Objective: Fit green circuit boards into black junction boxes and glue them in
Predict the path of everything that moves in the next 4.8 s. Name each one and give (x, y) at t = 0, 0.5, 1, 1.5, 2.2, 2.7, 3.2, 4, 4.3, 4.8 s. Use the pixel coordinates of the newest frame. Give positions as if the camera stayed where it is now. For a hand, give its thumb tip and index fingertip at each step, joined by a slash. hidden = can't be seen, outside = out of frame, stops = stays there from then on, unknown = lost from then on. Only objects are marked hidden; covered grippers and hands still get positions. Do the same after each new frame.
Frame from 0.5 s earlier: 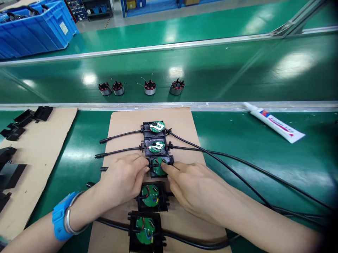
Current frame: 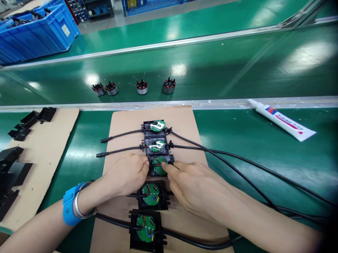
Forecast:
left hand: (147, 161)/(143, 173) (143, 178)/(154, 161) (157, 178)/(165, 178) (155, 176)/(166, 176) (157, 181)/(171, 172) (145, 162)/(157, 153) (141, 155)/(139, 150) (139, 148)/(142, 147) (139, 143)/(140, 152) (139, 147)/(135, 153)
right hand: (173, 175)/(164, 168) (171, 180)/(164, 174) (186, 185)/(180, 176) (178, 162)/(188, 178) (189, 171)/(185, 172) (179, 146)/(171, 142) (183, 144)/(174, 145) (164, 149)/(158, 147) (161, 150)/(159, 152) (161, 151)/(159, 151)

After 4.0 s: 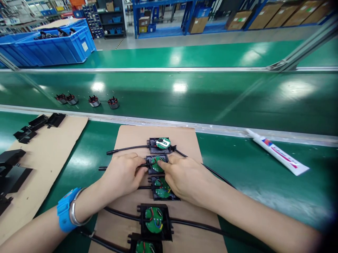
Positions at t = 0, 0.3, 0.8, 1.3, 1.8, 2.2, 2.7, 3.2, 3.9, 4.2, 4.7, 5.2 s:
left hand: (144, 166)/(146, 165) (145, 161)/(144, 169) (143, 164)/(138, 169) (137, 176)/(150, 161) (153, 173)/(158, 176) (154, 174)/(156, 177) (153, 178)/(160, 174) (152, 179)/(166, 173) (141, 145)/(145, 144) (146, 144)/(148, 145) (146, 146)/(148, 146) (143, 149)/(143, 153)
right hand: (168, 170)/(162, 167) (165, 171)/(163, 171) (165, 172)/(162, 170) (168, 174)/(164, 175) (177, 174)/(176, 178) (173, 171)/(176, 178) (173, 168)/(170, 173) (172, 169)/(173, 175) (184, 151)/(176, 153) (174, 144)/(173, 150) (168, 151)/(163, 155) (167, 155)/(164, 158)

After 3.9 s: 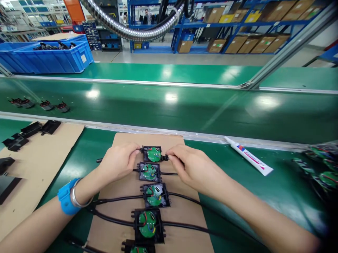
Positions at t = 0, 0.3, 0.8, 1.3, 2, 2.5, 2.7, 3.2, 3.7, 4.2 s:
left hand: (136, 151)/(140, 150) (140, 150)/(142, 152) (141, 153)/(142, 153) (137, 155)/(138, 159) (147, 160)/(152, 158) (146, 164)/(149, 166) (145, 164)/(149, 167) (146, 165)/(157, 158) stops
right hand: (173, 156)/(167, 157) (165, 150)/(164, 156) (160, 157)/(155, 160) (159, 160)/(157, 163) (168, 163)/(160, 154) (165, 158)/(164, 163) (166, 158)/(165, 162) (164, 158)/(165, 165) (165, 158)/(169, 165) (164, 158)/(163, 160)

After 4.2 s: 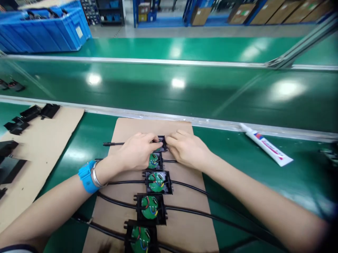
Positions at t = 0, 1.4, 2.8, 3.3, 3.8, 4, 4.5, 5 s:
black junction box with wired green circuit board: (158, 143) (147, 144) (160, 148) hidden hidden hidden hidden hidden
black junction box with wired green circuit board: (157, 182) (157, 182) (149, 169) hidden hidden hidden hidden hidden
black junction box with wired green circuit board: (151, 209) (151, 209) (149, 175) hidden hidden hidden hidden hidden
black junction box with wired green circuit board: (141, 238) (141, 238) (150, 187) hidden hidden hidden hidden hidden
bunch of cabled junction boxes: hidden hidden (152, 165) (140, 106) (121, 83) (73, 82) stops
black junction box: hidden hidden hidden hidden hidden hidden outside (9, 197)
black junction box: hidden hidden hidden hidden hidden hidden (31, 135) (25, 167)
left hand: (151, 151)/(163, 145) (136, 147)/(139, 147) (124, 189)/(133, 148) (117, 108)/(116, 101) (84, 115)/(82, 106) outside outside/(8, 187) (4, 212)/(7, 201)
right hand: (170, 144)/(168, 146) (144, 158)/(144, 148) (226, 200)/(217, 159) unknown

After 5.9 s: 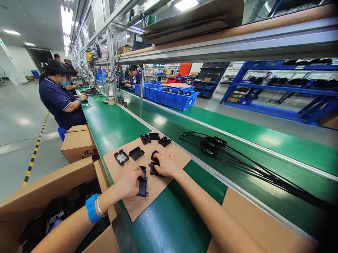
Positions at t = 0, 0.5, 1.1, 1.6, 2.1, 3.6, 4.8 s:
black junction box: (140, 186) (139, 189) outside outside outside stops
black junction box: (156, 167) (150, 168) outside outside hidden outside outside
black junction box: (136, 153) (137, 154) outside outside hidden hidden hidden
left hand: (137, 182)/(145, 178) (138, 180)/(140, 179) outside outside outside unknown
right hand: (153, 164)/(155, 159) (149, 167)/(145, 167) outside outside unknown

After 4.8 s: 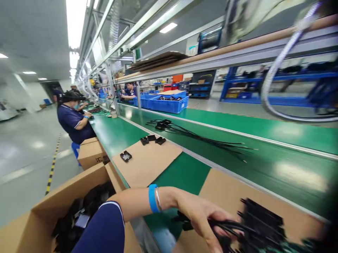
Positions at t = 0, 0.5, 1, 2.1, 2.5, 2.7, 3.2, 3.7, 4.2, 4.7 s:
bundle of green circuit boards with black cables: (275, 245) outside outside outside outside outside outside outside outside hidden
round green circuit board with cables: hidden hidden (286, 217) (273, 215) stops
round green circuit board with cables: hidden hidden outside (274, 242) (268, 238) (268, 233) stops

